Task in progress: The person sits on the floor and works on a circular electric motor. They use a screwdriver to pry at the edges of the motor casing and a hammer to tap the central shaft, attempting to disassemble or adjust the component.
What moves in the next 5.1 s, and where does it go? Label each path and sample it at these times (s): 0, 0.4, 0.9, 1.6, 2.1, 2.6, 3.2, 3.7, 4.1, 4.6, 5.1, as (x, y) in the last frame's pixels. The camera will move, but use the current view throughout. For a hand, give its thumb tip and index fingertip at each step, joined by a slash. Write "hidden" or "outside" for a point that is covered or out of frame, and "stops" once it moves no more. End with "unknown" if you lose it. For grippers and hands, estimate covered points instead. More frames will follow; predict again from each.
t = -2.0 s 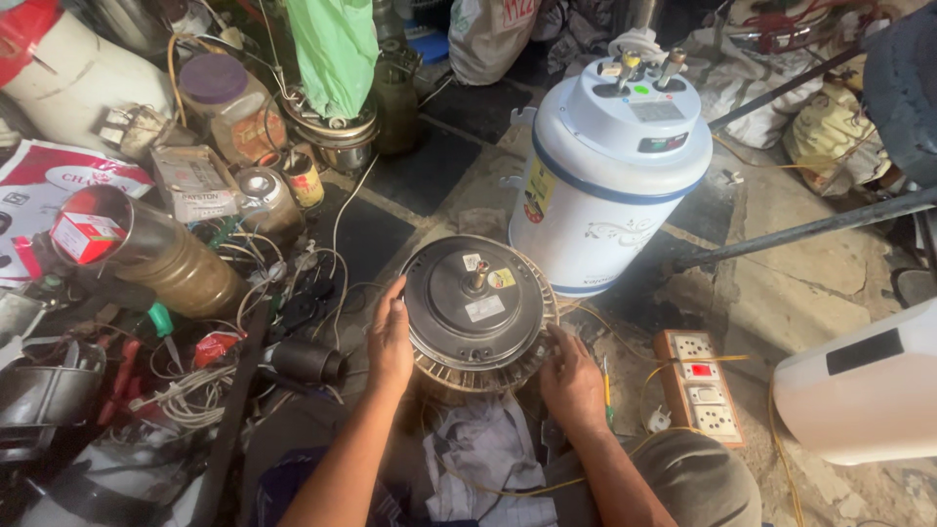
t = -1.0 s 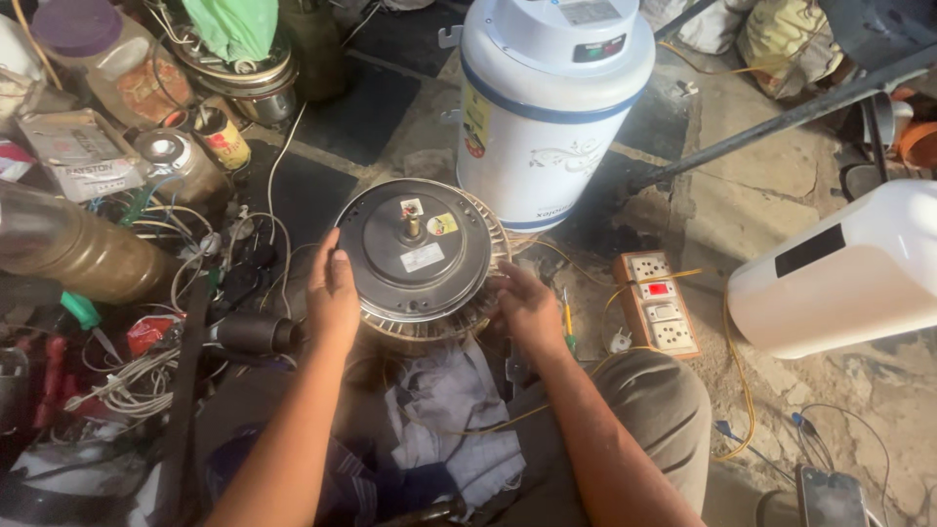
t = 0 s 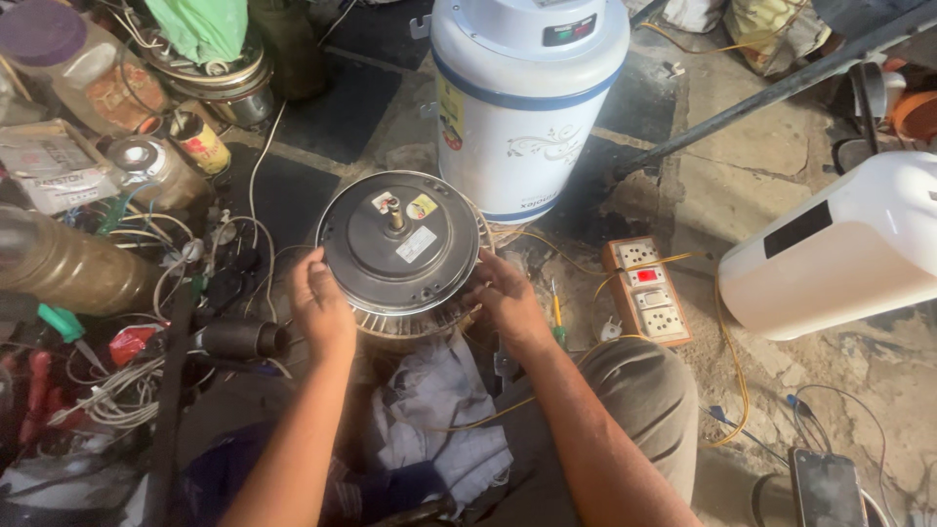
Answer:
left hand: (320, 267)/(321, 250) (335, 260)/(322, 240) (333, 261)/(321, 239) (330, 258)/(321, 236) (330, 260)/(321, 236) (327, 253)/(320, 229) (328, 257)/(317, 236) (326, 259)/(316, 237) (326, 259)/(313, 237) (206, 282)/(199, 275) (294, 302)/(299, 312)
right hand: (480, 291)/(478, 251) (481, 293)/(479, 252) (480, 292)/(481, 252) (479, 294)/(481, 253) (476, 290)/(479, 253) (470, 286)/(477, 250) (465, 281)/(470, 250) (465, 279)/(470, 248) (474, 285)/(477, 247) (521, 295)/(525, 265) (482, 346)/(481, 322)

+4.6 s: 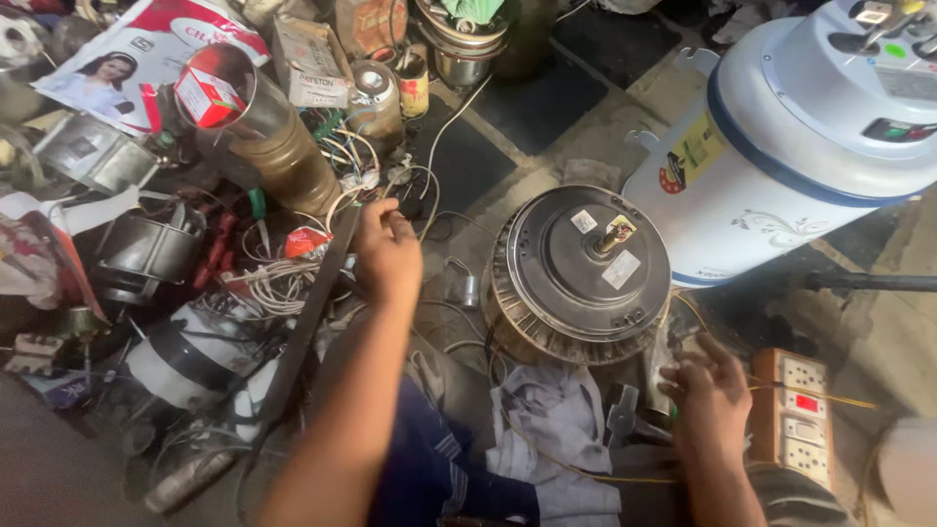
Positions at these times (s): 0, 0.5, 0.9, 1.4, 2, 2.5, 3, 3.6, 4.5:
left hand: (397, 224)/(392, 214) (436, 265)/(434, 275) (435, 257)/(424, 258) (575, 387)/(585, 391) (586, 334)/(568, 264) (587, 331)/(568, 261) (590, 342)/(565, 261) stops
right hand: (688, 371)/(700, 341) (622, 401)/(628, 377) (628, 404)/(640, 381) (592, 421)/(606, 403) (646, 342)/(649, 328) (640, 342)/(643, 325) (710, 389)/(709, 378) (686, 414)/(691, 410) (687, 406)/(692, 415)

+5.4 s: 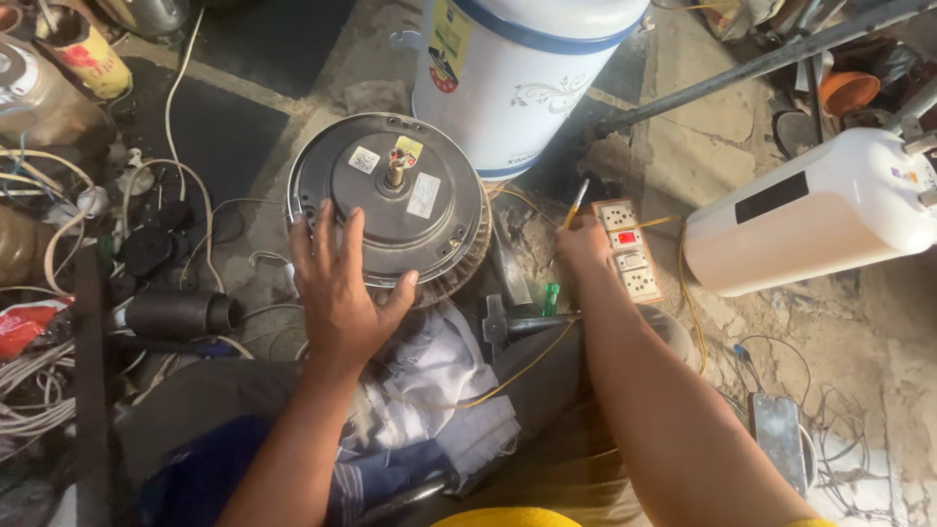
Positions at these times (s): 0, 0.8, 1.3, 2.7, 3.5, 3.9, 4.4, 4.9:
green-handled screwdriver with yellow shaft: (562, 252) (557, 269) (548, 271) (542, 264) (535, 278) (551, 268) (602, 224) (616, 232)
left hand: (413, 273)/(356, 211) (411, 275)/(355, 210) (413, 276)/(357, 210) (410, 276)/(356, 214) (413, 278)/(357, 215) (411, 279)/(356, 213) (415, 282)/(353, 220) (513, 290)/(514, 257)
right hand: (561, 230)/(571, 226) (558, 265)/(561, 266) (547, 270)/(558, 272) (544, 273)/(544, 270) (538, 294)/(543, 300) (550, 275)/(553, 271) (586, 223)/(591, 217) (603, 202)/(577, 201)

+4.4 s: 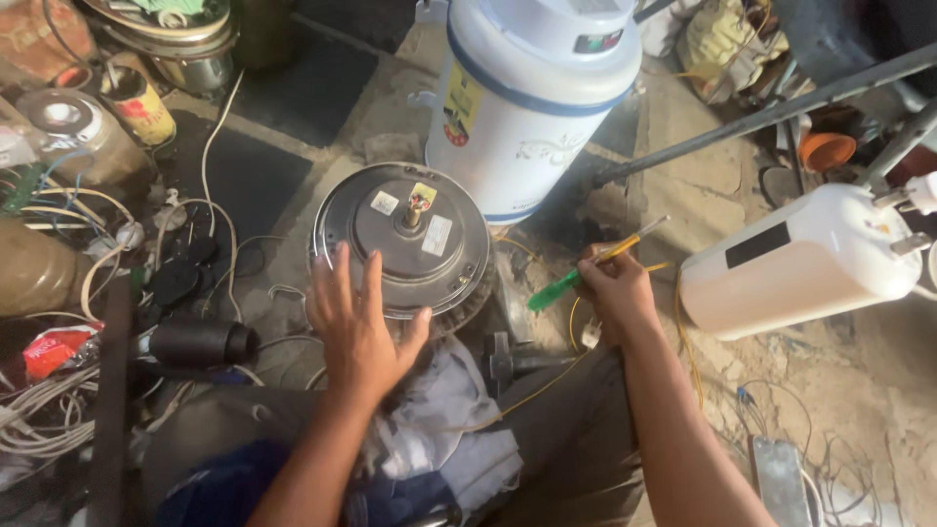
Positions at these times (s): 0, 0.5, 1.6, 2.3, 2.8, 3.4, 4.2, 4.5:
green-handled screwdriver with yellow shaft: (594, 263) (572, 259) (572, 282) (513, 244) (495, 255) (492, 260) (517, 239) (491, 248)
left hand: (424, 311)/(372, 252) (513, 320)/(514, 289) (426, 307)/(351, 245) (418, 311)/(337, 249) stops
right hand: (582, 264)/(586, 259) (593, 243)/(571, 242) (600, 309)/(606, 281) (522, 239)/(550, 180) (504, 258)/(515, 200) (507, 265)/(509, 209) (525, 216)/(562, 180) (494, 238)/(498, 184)

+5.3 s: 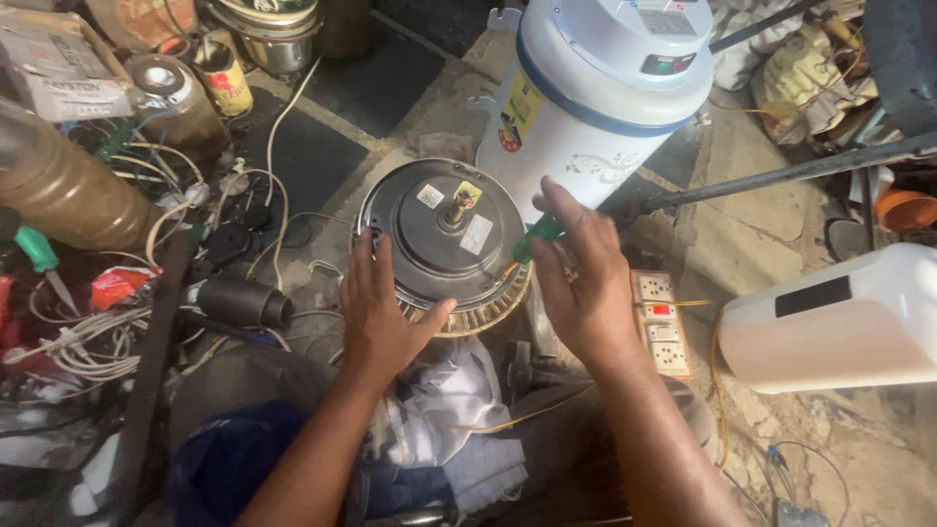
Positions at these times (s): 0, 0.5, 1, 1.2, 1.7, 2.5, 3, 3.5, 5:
green-handled screwdriver with yellow shaft: (526, 250) (532, 255) (582, 244) (617, 261) (640, 292) (641, 298) (618, 298) (581, 301) (519, 323)
left hand: (450, 305)/(384, 234) (450, 307)/(382, 237) (461, 304)/(431, 251) (499, 295)/(492, 276) (516, 292)/(511, 287) (513, 270)/(507, 266) (431, 291)/(430, 292) (323, 262)/(326, 248) (430, 253)/(392, 209)
right hand: (529, 247)/(543, 191) (541, 241)/(550, 191) (615, 236)/(658, 186) (653, 251)/(694, 210) (675, 285)/(704, 263) (675, 289)/(703, 268) (650, 285)/(675, 261) (607, 289)/(625, 288) (495, 362)/(502, 342)

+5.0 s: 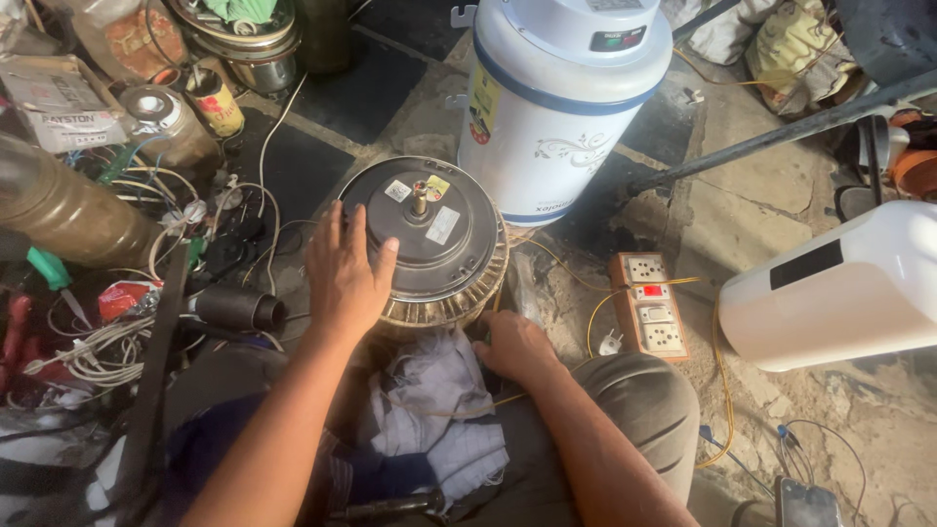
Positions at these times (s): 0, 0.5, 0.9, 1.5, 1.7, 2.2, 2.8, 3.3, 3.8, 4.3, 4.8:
green-handled screwdriver with yellow shaft: (496, 307) (494, 308) (495, 310) (495, 311) (495, 310) (487, 318) (479, 329) stops
left hand: (394, 243)/(356, 205) (400, 255)/(354, 214) (399, 255)/(355, 214) (396, 254)/(355, 210) (396, 256)/(356, 211) (386, 255)/(352, 208) (386, 262)/(348, 218) (387, 258)/(349, 217) (393, 263)/(351, 221) (369, 243)/(352, 212) (368, 241)/(350, 212)
right hand: (476, 348)/(485, 328) (476, 348)/(485, 329) (476, 350)/(485, 331) (477, 350)/(486, 333) (475, 351)/(486, 334) (464, 357)/(471, 342) (488, 281)/(477, 230) stops

